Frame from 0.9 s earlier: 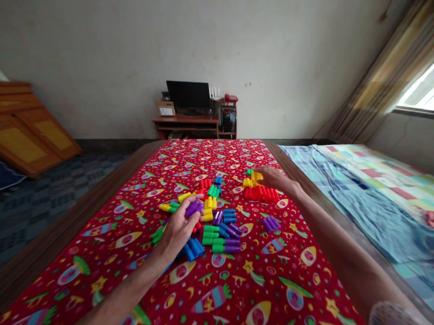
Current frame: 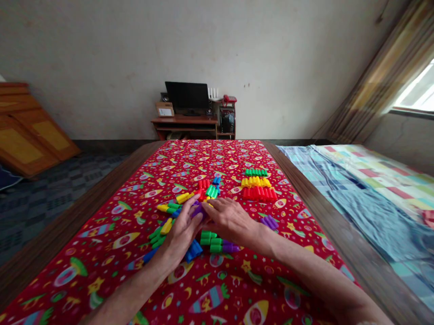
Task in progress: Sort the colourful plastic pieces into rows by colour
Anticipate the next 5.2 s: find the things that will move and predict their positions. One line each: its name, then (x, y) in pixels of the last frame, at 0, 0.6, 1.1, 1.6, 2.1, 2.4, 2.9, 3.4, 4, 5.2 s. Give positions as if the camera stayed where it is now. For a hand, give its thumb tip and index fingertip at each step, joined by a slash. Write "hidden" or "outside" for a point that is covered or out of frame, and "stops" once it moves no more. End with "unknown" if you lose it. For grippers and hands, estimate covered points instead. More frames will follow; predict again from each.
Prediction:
purple three-prong block: (198, 211) (222, 196) (262, 176) (269, 215) (255, 214) (253, 213) (254, 212) (253, 212) hidden (252, 212)
blue three-prong block: (227, 216) (227, 216) (227, 216) (227, 216) (227, 216) (227, 216) (227, 216) (227, 216) (227, 216) (246, 233)
left hand: (203, 210)/(200, 196) (200, 210)/(203, 199) (201, 220)/(211, 210) (202, 220)/(213, 209) (201, 221)/(212, 210) (201, 221)/(212, 210) (201, 221)/(211, 210) (201, 221)/(212, 210) (201, 222)/(213, 210) (219, 232)/(223, 230)
right hand: (203, 224)/(204, 214) (228, 204)/(220, 189) (265, 181)/(261, 171) (275, 221)/(263, 213) (260, 219)/(259, 220) (257, 219)/(259, 217) (266, 218)/(258, 214) (264, 215)/(260, 215) (235, 218)/(239, 219) (258, 240)/(250, 239)

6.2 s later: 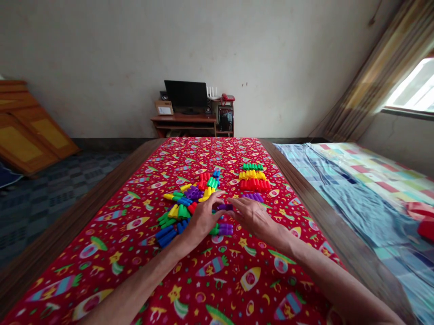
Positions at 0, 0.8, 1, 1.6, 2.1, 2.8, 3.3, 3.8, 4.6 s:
purple two-prong block: (225, 208) (267, 192) (272, 197) (271, 196) (271, 196) (271, 196) (275, 195) (278, 193) (273, 196)
purple two-prong block: (226, 229) (229, 231) (231, 229) (220, 204) (235, 197) (265, 200) (263, 201) (271, 197) (267, 198)
green two-prong block: (214, 230) hidden hidden (217, 218) (224, 210) (222, 216) stops
green three-prong block: hidden hidden hidden (221, 231) (211, 250) stops
left hand: (225, 208)/(226, 195) (232, 235)/(238, 223) (230, 233)/(238, 223) (220, 199)/(216, 192) (230, 214)/(228, 211) (224, 216)/(229, 202) (224, 216)/(230, 205) stops
right hand: (231, 212)/(229, 210) (266, 186)/(263, 188) (271, 191)/(269, 193) (232, 210)/(226, 198) (239, 197)/(234, 196) (271, 193)/(263, 195) (263, 207)/(259, 202) (278, 200)/(279, 201) (273, 202)/(270, 200)

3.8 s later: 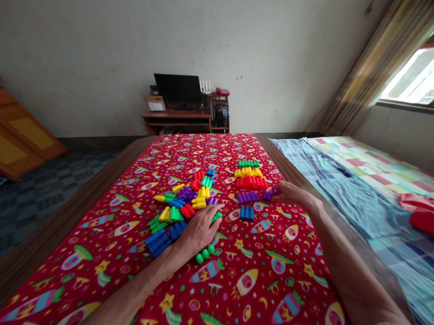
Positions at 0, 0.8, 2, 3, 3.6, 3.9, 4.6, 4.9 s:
blue two-prong block: hidden hidden (215, 215) (219, 210) (225, 215) (258, 190) (257, 214) (254, 212)
green two-prong block: (216, 217) (217, 217) (207, 216) (203, 230) stops
green three-prong block: (205, 254) (205, 254) (205, 254) (205, 254) (205, 254) (208, 247) (215, 234) (215, 228)
left hand: (220, 217)/(225, 207) (220, 217)/(225, 208) (211, 209)/(217, 203) (220, 210)/(217, 212) (221, 219)/(217, 228) (215, 249)/(220, 234) (210, 237)/(220, 227) (210, 228)/(219, 213)
right hand: (274, 198)/(276, 199) (269, 200)/(266, 198) (246, 208)/(250, 212) (224, 219)/(217, 205) (227, 220)/(222, 208) (260, 200)/(256, 191) (262, 218)/(258, 212) (258, 214)/(257, 211)

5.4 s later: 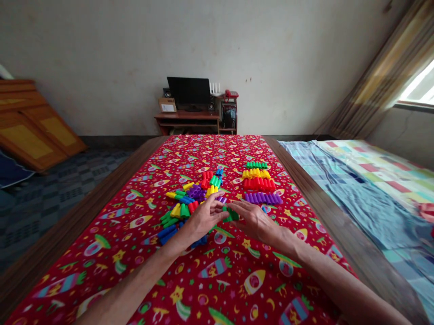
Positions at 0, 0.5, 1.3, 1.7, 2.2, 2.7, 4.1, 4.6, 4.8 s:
green three-prong block: (231, 215) (252, 170) (260, 164) hidden hidden hidden hidden hidden hidden
green plastic block: (216, 181) (216, 181) (216, 181) (213, 179) (255, 151) hidden (265, 164) stops
green two-prong block: (179, 195) (179, 195) (179, 195) (179, 195) (179, 195) (179, 195) (185, 187) (199, 188) (215, 168)
yellow single-prong block: (171, 195) (171, 195) (171, 195) (171, 195) (171, 195) (171, 195) (178, 196) (191, 191) (190, 197)
left hand: (229, 214)/(226, 196) (223, 207)/(226, 202) (215, 203)/(222, 206) (211, 204)/(217, 206) (211, 205)/(218, 207) (211, 206)/(217, 208) (184, 191)/(182, 191) (199, 190)/(202, 188) (198, 192)/(199, 192)
right hand: (229, 223)/(222, 209) (255, 179)/(253, 167) (257, 156)/(254, 155) (216, 180)/(213, 180) (256, 156)/(249, 144) unknown

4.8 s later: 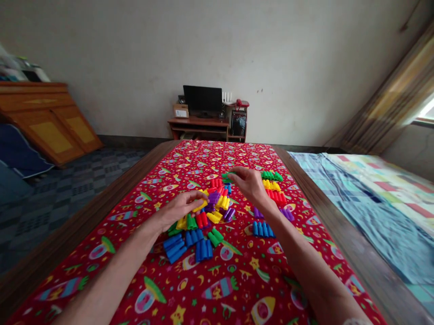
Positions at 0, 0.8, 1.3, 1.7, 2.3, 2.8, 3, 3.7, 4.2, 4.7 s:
green two-prong block: (216, 237) (216, 237) (216, 237) (216, 237) (216, 237) (212, 237) (218, 222) (217, 213) (260, 168) (260, 174)
green two-prong block: (227, 178) (240, 168) (276, 172) (273, 174) hidden hidden hidden hidden hidden hidden
left hand: (209, 202)/(209, 201) (212, 196)/(213, 204) (210, 196)/(211, 203) (209, 197)/(211, 203) (204, 202)/(209, 197) (194, 206)/(198, 205) (196, 218)/(201, 209) (219, 206)/(216, 214) (190, 204)/(192, 202) (189, 223)/(195, 215)
right hand: (226, 177)/(224, 178) (240, 175)/(235, 163) (277, 171)/(268, 167) (276, 173)/(266, 169) (224, 208)/(226, 212) (215, 246)/(209, 231) (219, 229)/(213, 222) (218, 218)/(209, 207) (260, 170)/(256, 163) (260, 172)/(258, 165)

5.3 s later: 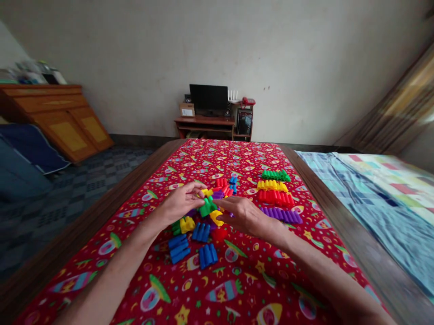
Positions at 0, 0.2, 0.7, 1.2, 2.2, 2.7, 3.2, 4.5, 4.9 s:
green plastic block: (207, 207) (217, 214) (262, 169) (274, 173) hidden hidden hidden hidden hidden
green plastic block: (202, 205) (202, 205) (202, 205) (202, 205) (204, 194) (210, 211) (216, 212) (269, 171) hidden
left hand: (206, 204)/(207, 192) (216, 205)/(213, 187) (213, 197)/(213, 188) (207, 195)/(209, 194) (206, 196)/(202, 182) (212, 201)/(207, 183) (219, 199)/(215, 188) (209, 194)/(211, 194) (196, 197)/(198, 190)
right hand: (218, 219)/(209, 207) (216, 221)/(207, 205) (260, 175)/(257, 171) (273, 173)/(270, 166) (217, 198)/(211, 196) (214, 215)/(198, 209) (222, 214)/(203, 209) (272, 172)/(265, 168) (253, 177)/(247, 176)

